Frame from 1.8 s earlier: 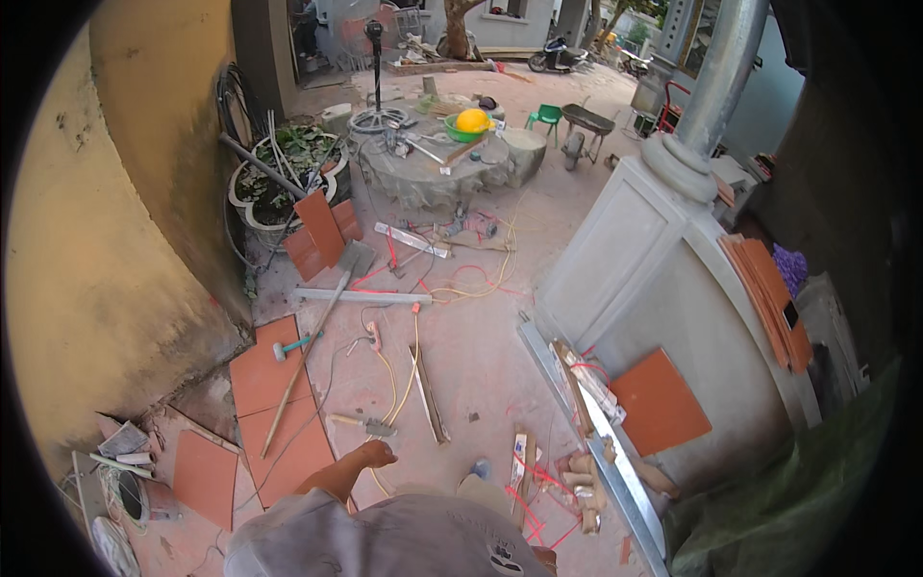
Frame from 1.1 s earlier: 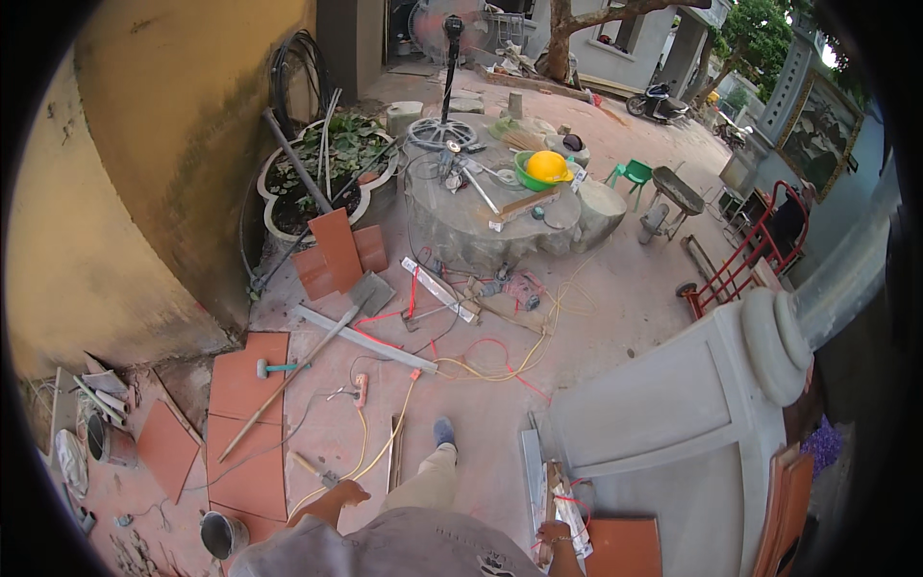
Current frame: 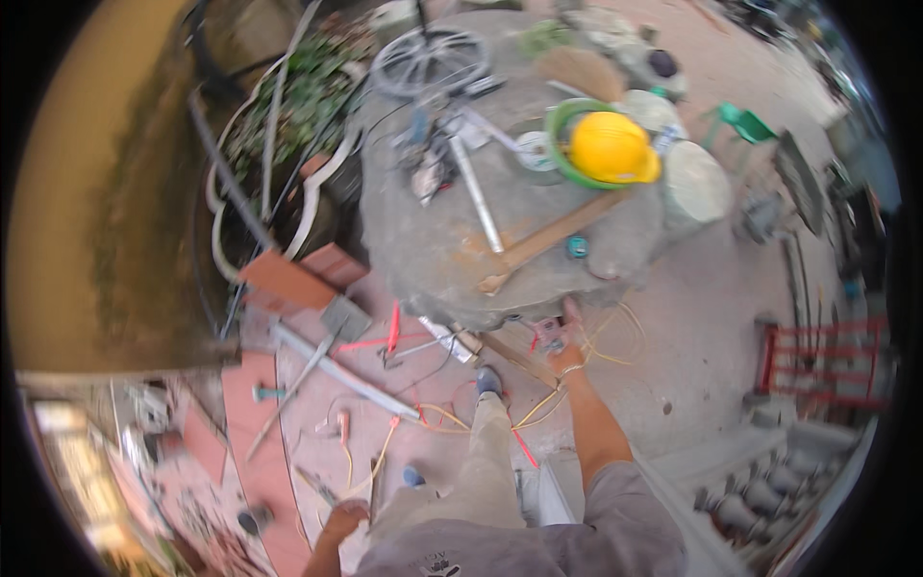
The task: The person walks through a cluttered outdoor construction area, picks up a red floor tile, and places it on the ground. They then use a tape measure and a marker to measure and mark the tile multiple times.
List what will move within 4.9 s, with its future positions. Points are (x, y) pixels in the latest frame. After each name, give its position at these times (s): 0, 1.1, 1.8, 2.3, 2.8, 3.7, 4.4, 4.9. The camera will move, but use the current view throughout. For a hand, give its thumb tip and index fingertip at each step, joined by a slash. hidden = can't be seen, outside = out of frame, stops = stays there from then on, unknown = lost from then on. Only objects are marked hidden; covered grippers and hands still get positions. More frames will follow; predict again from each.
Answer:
teal and black tape measure: (577, 247) (385, 476) outside (247, 531) (273, 521) (257, 556) (268, 568) outside
white marker pen with black end: (298, 439) (298, 439) (298, 439) (298, 439) (298, 439) (313, 460) (284, 477) (262, 489)
notched trowel with wooden handle: (319, 488) (319, 488) (319, 488) (319, 488) (319, 488) (319, 488) (316, 490) (251, 493)
left hand: (366, 513)/(365, 507) (371, 544)/(372, 535) outside/(300, 570) (267, 534)/(280, 535) (281, 525)/(295, 529) (275, 556)/(288, 560) (283, 570)/(293, 566) (247, 575)/(253, 571)
right hand: (549, 353)/(564, 337) (412, 466)/(412, 447) (298, 518)/(297, 506) (323, 444)/(326, 437) (330, 422)/(331, 419) (308, 465)/(312, 462) (313, 489)/(316, 483) (256, 508)/(260, 496)

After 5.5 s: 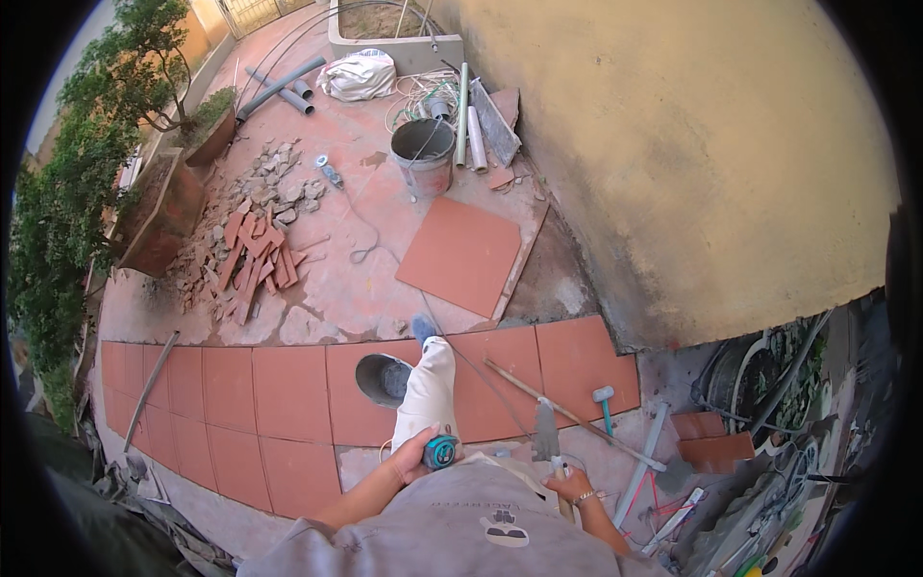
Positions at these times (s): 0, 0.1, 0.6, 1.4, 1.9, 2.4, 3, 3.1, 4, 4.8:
teal and black tape measure: (440, 452) (440, 413) (372, 282) (370, 181) (435, 184) (442, 191) (411, 195) (406, 195) (454, 210) (451, 205)
white marker pen with black end: (565, 470) (558, 455) (479, 315) (445, 210) (461, 222) (520, 230) (511, 220) (521, 223) (507, 217) (470, 209)
notched trowel with wooden handle: (552, 450) (545, 431) (469, 302) (434, 205) (463, 215) (530, 226) (521, 216) (531, 219) (518, 217) (482, 205)
left hand: (436, 425)/(455, 440) (438, 387)/(454, 405) (382, 260)/(387, 281) (380, 167)/(381, 183) (438, 187)/(436, 183) (444, 197)/(448, 186) (412, 198)/(417, 189) (405, 199)/(409, 192) (456, 213)/(457, 210) (455, 202)/(457, 206)
right hand: (544, 482)/(556, 476) (536, 465)/(547, 461) (453, 334)/(475, 339) (422, 221)/(434, 230) (449, 224)/(460, 233) (516, 232)/(530, 236) (505, 219)/(517, 222) (513, 222)/(527, 225) (501, 216)/(513, 221) (470, 211)/(482, 215)

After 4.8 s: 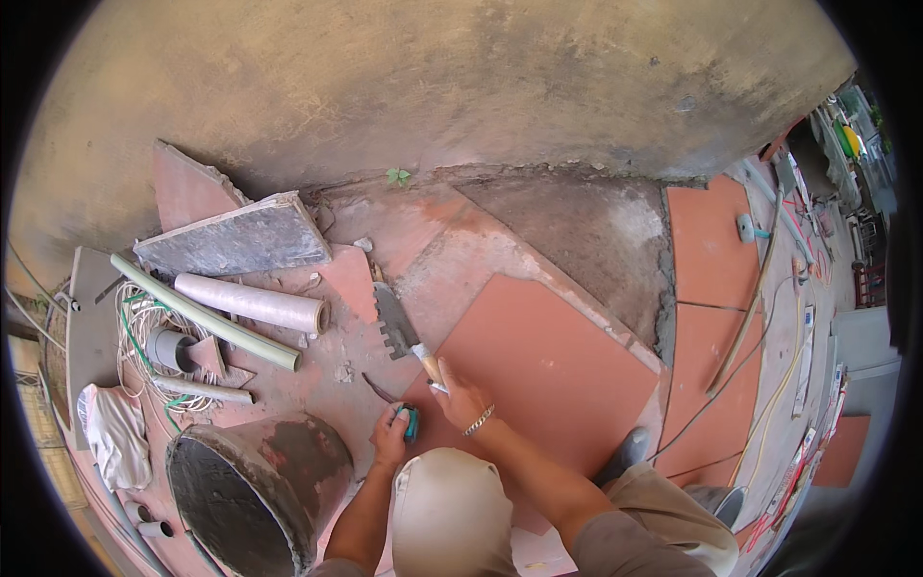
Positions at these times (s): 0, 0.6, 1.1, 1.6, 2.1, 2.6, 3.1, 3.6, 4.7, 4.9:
teal and black tape measure: (407, 423) (394, 442) (386, 443) (384, 441) (371, 441) (318, 418) (442, 369) (362, 368) (410, 334) (413, 329)
white marker pen with black end: (438, 387) (482, 285) (497, 267) (476, 326) (479, 358) (395, 333) (541, 268) (630, 188) (515, 200) (513, 199)
notched trowel with wooden handle: (411, 343) (463, 261) (482, 246) (443, 317) (447, 338) (304, 339) stops
left hand: (404, 414)/(409, 406) (386, 430)/(395, 423) (377, 431)/(389, 423) (375, 431)/(384, 423) (358, 430)/(371, 422) (298, 412)/(314, 384) (436, 352)/(443, 310) (380, 345)/(381, 343) (395, 303)/(394, 313) (394, 303)/(395, 311)
right hand: (435, 385)/(447, 355) (474, 292)/(482, 282) (491, 274)/(501, 258) (467, 332)/(470, 334) (467, 370)/(471, 350) (371, 356)/(373, 344) (501, 316)/(535, 300) (600, 184)/(604, 193) (496, 202)/(498, 206) (492, 202)/(496, 206)

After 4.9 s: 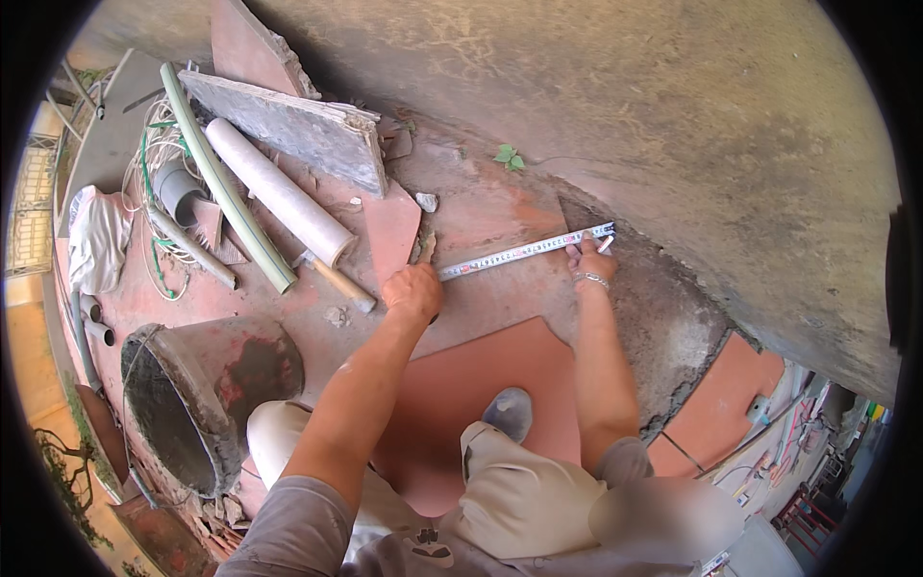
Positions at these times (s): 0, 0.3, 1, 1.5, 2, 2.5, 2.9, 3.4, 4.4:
white marker pen with black end: (606, 244) (599, 241) (592, 237) stops
right hand: (584, 231)/(585, 236) (578, 233)/(577, 240) (571, 230)/(572, 239) stops

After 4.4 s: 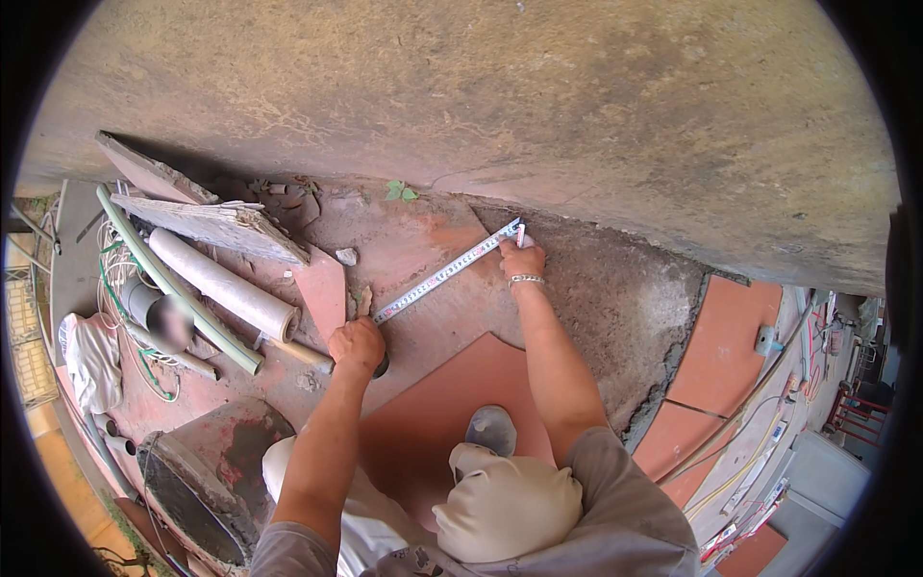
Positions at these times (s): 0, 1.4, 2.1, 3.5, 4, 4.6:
teal and black tape measure: (378, 365) (378, 364) (378, 364) (374, 425) (323, 466) (310, 473)
white marker pen with black end: (521, 235) (516, 237) (517, 237) (468, 397) (513, 395) (369, 399)
left hand: (365, 327)/(365, 335) (368, 329)/(367, 336) (366, 325)/(365, 336) (378, 391)/(385, 389) (316, 445)/(319, 441) (313, 450)/(318, 447)
right hand: (502, 235)/(502, 241) (499, 238)/(505, 244) (498, 238)/(504, 245) (444, 407)/(450, 406) (496, 407)/(501, 407) (360, 409)/(368, 401)

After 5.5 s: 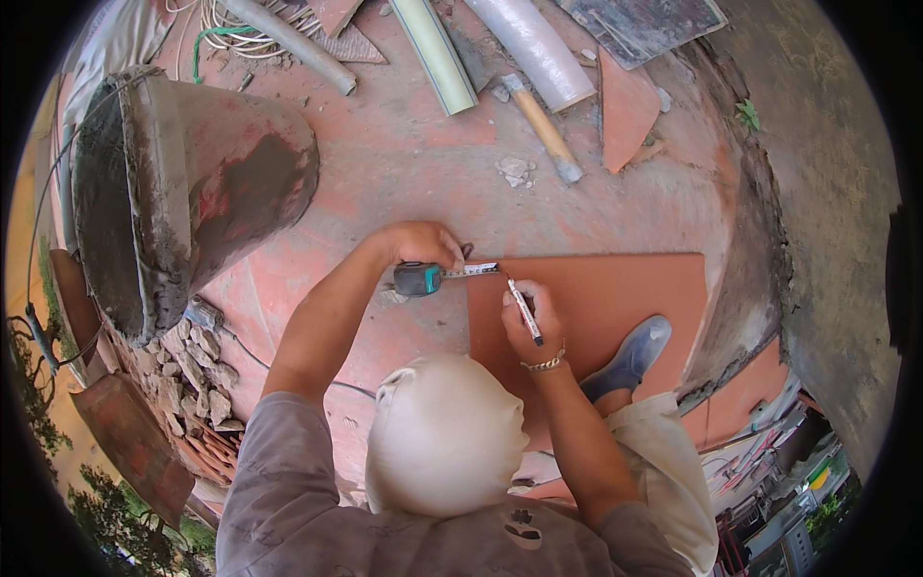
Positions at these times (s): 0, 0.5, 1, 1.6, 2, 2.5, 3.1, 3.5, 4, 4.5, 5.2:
teal and black tape measure: (417, 278) (414, 277) (412, 279) (412, 280) (411, 281) (410, 280) (412, 280) (411, 280) (406, 264) (407, 256) (404, 249)
white marker pen with black end: (525, 312) (511, 305) (507, 308) (504, 307) (504, 313) (503, 311) (503, 314) (563, 304) (730, 266) (704, 558) outside
left hand: (457, 270)/(457, 269) (455, 271)/(457, 272) (455, 273)/(456, 274) (454, 273)/(455, 274) (455, 273)/(455, 275) (455, 272)/(456, 274) (455, 272)/(456, 275) (450, 272)/(450, 273) (444, 258)/(442, 261) (444, 248)/(444, 250) (441, 241)/(440, 243)
right hand: (511, 298)/(518, 287) (506, 295)/(509, 281) (501, 297)/(505, 288) (499, 297)/(503, 286) (499, 301)/(503, 289) (497, 302)/(502, 290) (498, 302)/(502, 292) (546, 285)/(555, 275) (718, 250)/(744, 219) (713, 546)/(724, 544) outside

